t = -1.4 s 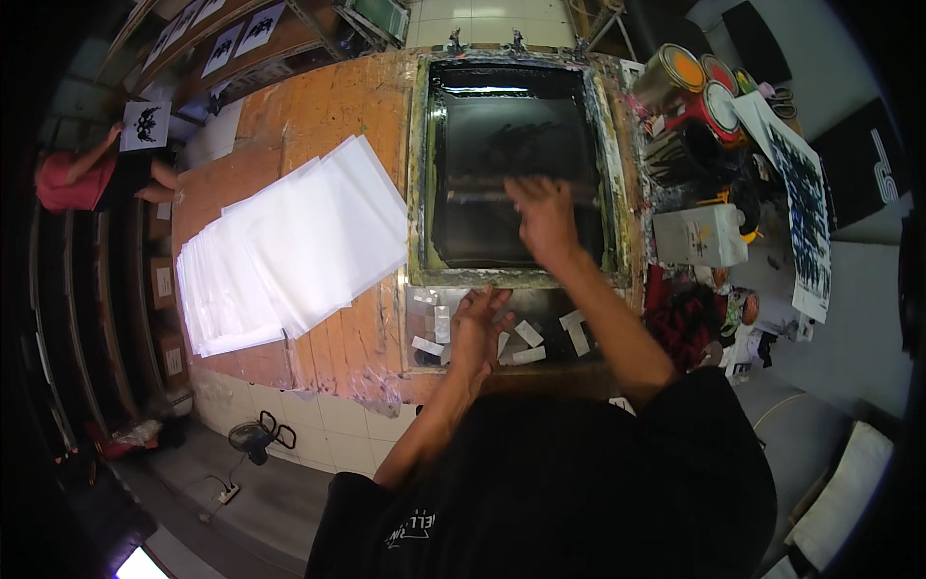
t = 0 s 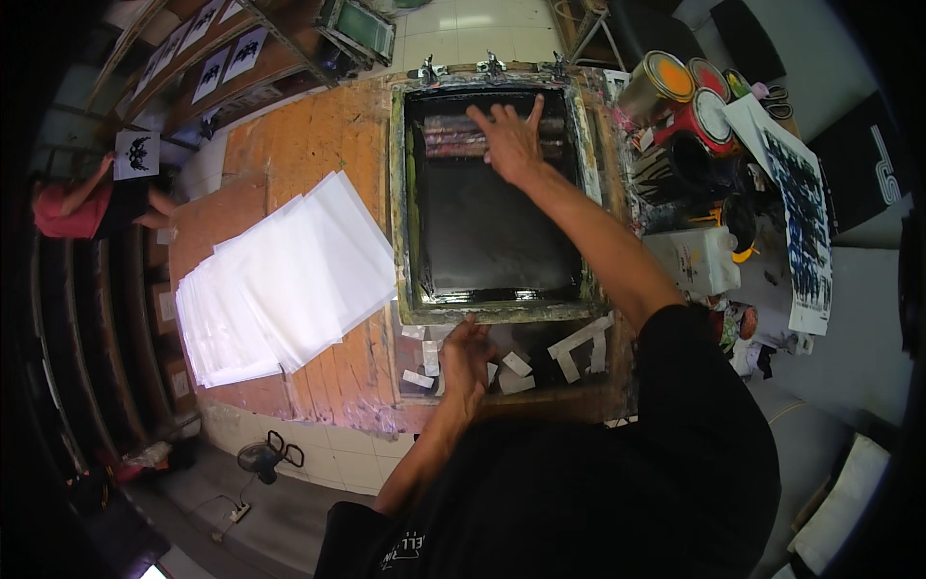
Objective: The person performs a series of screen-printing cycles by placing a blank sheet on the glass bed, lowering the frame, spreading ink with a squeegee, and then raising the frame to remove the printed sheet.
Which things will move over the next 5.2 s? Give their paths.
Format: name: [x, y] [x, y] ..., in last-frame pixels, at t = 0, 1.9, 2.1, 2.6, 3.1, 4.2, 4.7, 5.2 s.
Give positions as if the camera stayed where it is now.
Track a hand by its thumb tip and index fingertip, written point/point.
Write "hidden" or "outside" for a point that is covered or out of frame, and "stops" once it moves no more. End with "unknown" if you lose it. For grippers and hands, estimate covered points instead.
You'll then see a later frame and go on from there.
ink-stained squeegee: [492, 139] hidden outside outside outside hidden hidden hidden
hinged screen-printing frame: [496, 200] [515, 27] [480, 21] [506, 18] [470, 29] hidden hidden hidden
white printing sheet: hidden [367, 201] [287, 253] [124, 215] stops
white printing sheet: [318, 268] [318, 268] [318, 268] [301, 300] [290, 287] [532, 208] [531, 213] [519, 214]
left hand: [467, 318]/[474, 314] [323, 227]/[324, 239] [247, 274]/[247, 284] [417, 252]/[397, 252] [376, 253]/[378, 257] [545, 268]/[528, 231] [544, 275]/[533, 242] [544, 275]/[531, 241]
right hand: [491, 151]/[471, 112] outside outside outside outside unknown

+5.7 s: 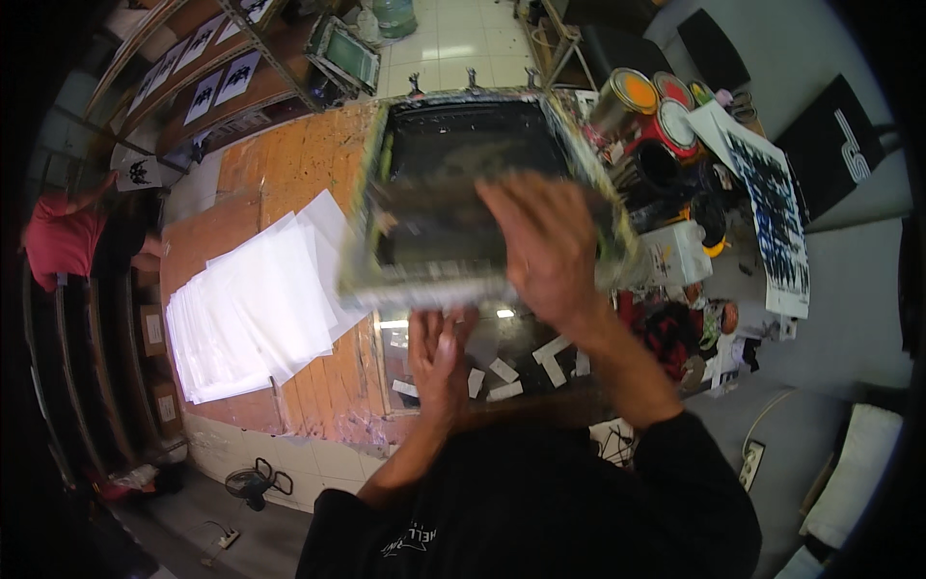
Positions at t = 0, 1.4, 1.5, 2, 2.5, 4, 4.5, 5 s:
ink-stained squeegee: [485, 210] [486, 273] [488, 270] [484, 267] [475, 133] hidden hidden hidden
hinged screen-printing frame: [485, 195] [484, 215] [484, 215] [482, 213] [480, 213] hidden hidden [459, 63]
white printing sheet: hidden hidden hidden hidden hidden [478, 219] [315, 257] [129, 219]
white printing sheet: [297, 275] [297, 275] [297, 275] [297, 275] [297, 275] [297, 275] [297, 275] [335, 264]
left hand: [453, 329]/[443, 292] [451, 322]/[456, 315] [449, 323]/[455, 315] [452, 325]/[458, 318] [453, 330]/[458, 327] [419, 229]/[428, 235] [266, 280]/[265, 289] [376, 279]/[352, 280]
right hand: [516, 211]/[490, 172] [491, 276]/[468, 233] [488, 278]/[467, 232] [485, 273]/[465, 236] [471, 145]/[454, 111] unknown

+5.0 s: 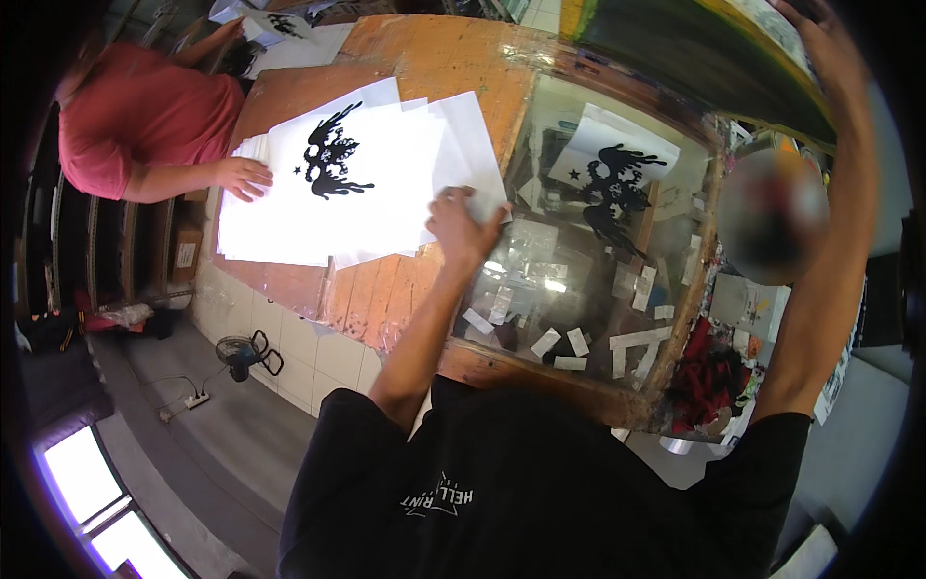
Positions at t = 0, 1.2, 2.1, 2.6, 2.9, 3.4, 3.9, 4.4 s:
ink-stained squeegee: hidden hidden hidden [724, 162] [644, 169] [621, 146] [597, 258] [594, 253]
hinged screen-printing frame: [702, 51] hidden hidden [708, 172] [612, 182] stops
white printing sheet: [441, 171] [617, 182] [608, 194] [607, 241] hidden hidden hidden hidden
left hand: [484, 202]/[457, 194] [650, 246]/[653, 212] [624, 269]/[625, 231] [611, 277]/[597, 228] [545, 279]/[552, 282] [554, 290]/[549, 291] [547, 280]/[551, 275] [545, 278]/[545, 272]

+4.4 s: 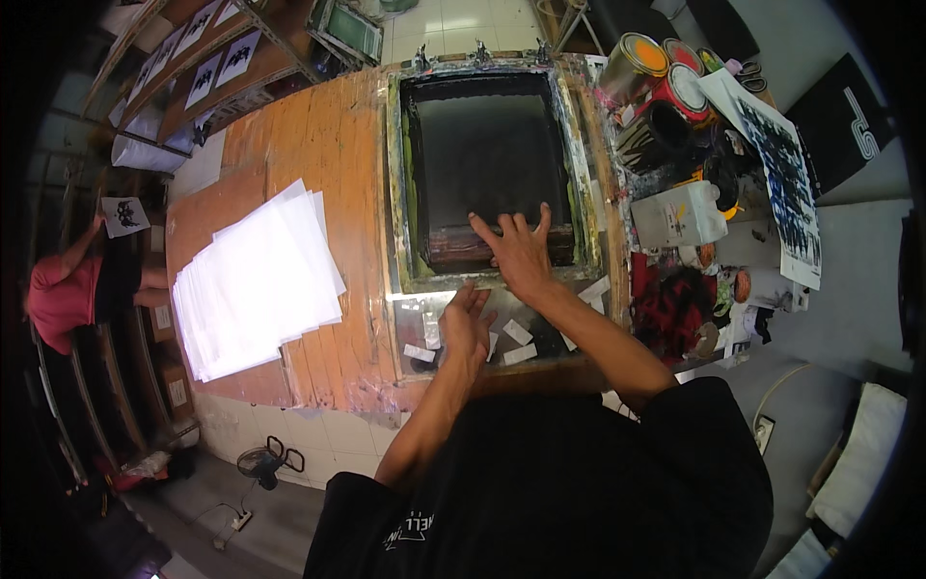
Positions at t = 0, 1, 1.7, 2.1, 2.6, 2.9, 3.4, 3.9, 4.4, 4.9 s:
ink-stained squeegee: [499, 245] [486, 135] [543, 11] hidden hidden hidden hidden hidden outside outside
hinged screen-printing frame: [492, 174] [488, 176] [490, 84] [465, 27] [481, 28] [478, 19] [476, 24] [481, 23] [459, 16] [495, 9]
white printing sheet: hidden hidden [492, 193] [486, 178] [266, 256] [244, 278] stops
left hand: [465, 286]/[469, 280] [470, 298]/[469, 298] [404, 214]/[398, 225] [402, 204]/[414, 210] [221, 300]/[219, 305] [298, 216]/[275, 209] [557, 157]/[521, 139] [560, 154]/[527, 134] [557, 214]/[525, 168] [426, 373]/[428, 377]
right hand: [501, 245]/[476, 216] [492, 146]/[470, 116] outside outside outside outside outside outside outside outside

